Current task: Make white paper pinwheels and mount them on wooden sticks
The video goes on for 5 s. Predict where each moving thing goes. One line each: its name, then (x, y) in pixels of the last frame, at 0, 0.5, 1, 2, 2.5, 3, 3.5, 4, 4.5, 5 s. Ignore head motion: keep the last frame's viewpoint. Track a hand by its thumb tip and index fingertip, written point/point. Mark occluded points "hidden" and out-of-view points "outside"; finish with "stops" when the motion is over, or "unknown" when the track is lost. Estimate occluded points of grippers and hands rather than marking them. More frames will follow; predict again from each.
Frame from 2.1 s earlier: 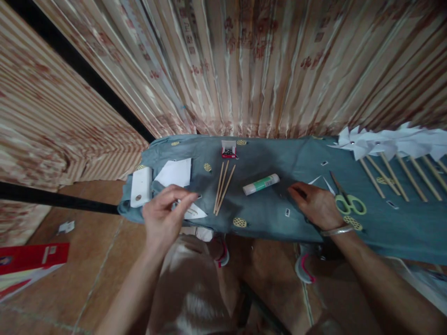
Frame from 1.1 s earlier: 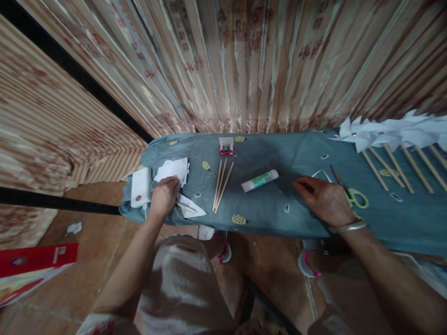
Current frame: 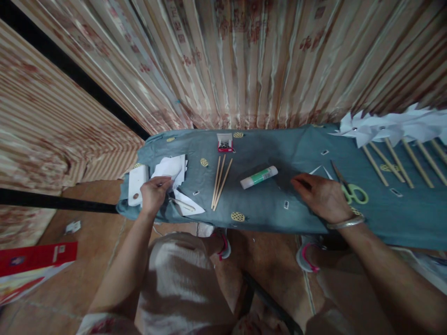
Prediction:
left hand: (171, 180)/(172, 182) (169, 181)/(172, 184) (172, 180)/(174, 181) (171, 182)/(171, 185) (186, 199)/(190, 196) (192, 211)/(186, 220) (179, 183)/(179, 177) (175, 179)/(177, 179) (174, 179)/(173, 179) (173, 179)/(171, 181)

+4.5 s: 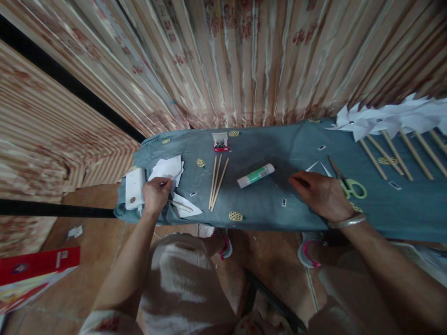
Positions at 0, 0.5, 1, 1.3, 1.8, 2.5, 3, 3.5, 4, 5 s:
white paper square: (166, 168) (166, 170) (165, 170) (172, 174) (283, 188) (303, 184) (296, 183) (300, 194) (295, 188) (291, 186)
left hand: (170, 181)/(170, 181) (169, 181)/(168, 183) (166, 183)/(167, 183) (165, 177)/(166, 176) (273, 205)/(276, 205) (296, 194)/(299, 194) (292, 187)/(284, 183) (293, 196)/(281, 178) (283, 188)/(282, 188) (281, 192)/(281, 180)
right hand: (292, 180)/(288, 183) (292, 181)/(288, 184) (291, 181)/(289, 184) (292, 181)/(290, 183) (314, 186)/(310, 187) (304, 193)/(297, 182) (313, 180)/(309, 177) (319, 204)/(307, 198) (308, 200)/(302, 200) (300, 186)/(299, 188)

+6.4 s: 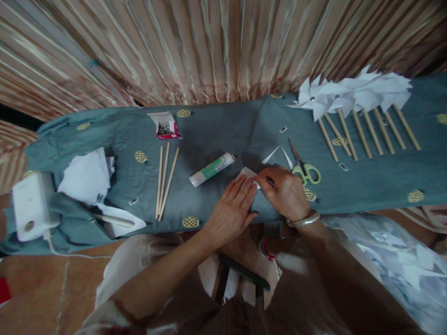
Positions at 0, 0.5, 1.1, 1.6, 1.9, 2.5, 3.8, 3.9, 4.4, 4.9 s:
white paper square: (249, 177) (248, 177) (252, 178) (251, 177) (252, 177) (249, 182) (250, 181) (251, 181) (249, 181) (242, 185)
left hand: (257, 215)/(257, 186) (257, 215)/(257, 186) (258, 216)/(257, 188) (257, 215)/(256, 187) (258, 216)/(256, 188) (242, 223)/(239, 193) (248, 226)/(248, 198) (240, 225)/(241, 200) (229, 219)/(230, 196) (208, 171)/(206, 155)
right hand: (257, 175)/(258, 181) (257, 175)/(258, 181) (258, 178)/(262, 179) (262, 187)/(256, 180) (263, 197)/(253, 187) (266, 202)/(255, 190) (271, 201)/(259, 191) (276, 198)/(266, 191) (268, 188)/(269, 172) (259, 182)/(258, 184)

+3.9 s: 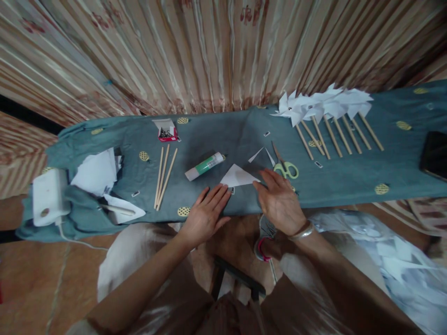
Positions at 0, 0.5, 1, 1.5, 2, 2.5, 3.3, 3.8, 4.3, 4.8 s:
white paper square: (238, 177) (237, 177) (231, 180) (228, 175) (233, 179) (235, 177) (236, 180) (238, 192) (235, 186) (235, 186)
green and white glue stick: (205, 166) (205, 166) (201, 165) (182, 158) (181, 162) stops
left hand: (229, 216)/(230, 193) (218, 208)/(219, 187) (201, 168)/(200, 155) (199, 164)/(195, 148) (227, 181)/(232, 163) (221, 182)/(231, 180) (226, 190)/(230, 188) (230, 202)/(234, 196) (228, 201)/(232, 198) (227, 194)/(230, 194)
right hand: (259, 190)/(252, 185) (252, 182)/(255, 169) (245, 178)/(244, 179) (240, 179)/(242, 182) (236, 180)/(236, 183) (244, 177)/(238, 177) (256, 185)/(240, 175) (250, 196)/(239, 192) (249, 191)/(242, 189) (243, 187)/(243, 190)

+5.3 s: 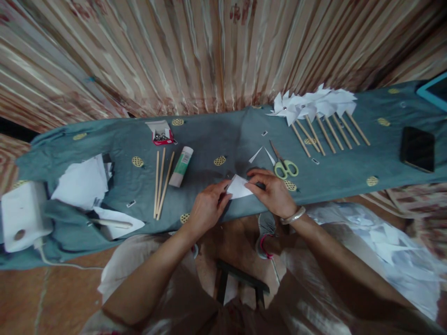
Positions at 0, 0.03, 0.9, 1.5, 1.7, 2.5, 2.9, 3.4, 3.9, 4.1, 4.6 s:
left hand: (230, 194)/(231, 183) (230, 194)/(231, 183) (241, 207)/(246, 186) (238, 202)/(240, 185) (238, 204)/(242, 189) (243, 208)/(242, 188) (244, 208)/(241, 187) stops

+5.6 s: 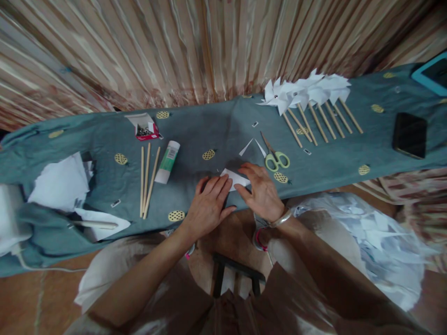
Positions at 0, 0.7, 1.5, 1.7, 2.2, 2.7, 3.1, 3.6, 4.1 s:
left hand: (237, 208)/(232, 181) (230, 211)/(227, 184) (213, 216)/(212, 192) (214, 216)/(212, 192) (211, 218)/(212, 194) (212, 212)/(208, 188) (218, 200)/(215, 179) (221, 194)/(226, 183) (221, 197)/(228, 195)
right hand: (236, 183)/(236, 172) (249, 181)/(247, 171) (248, 181)/(247, 171) (234, 186)/(242, 167) (246, 182)/(248, 166) (251, 180)/(247, 169) (240, 187)/(239, 183) (237, 191)/(235, 191) (239, 194)/(235, 187)

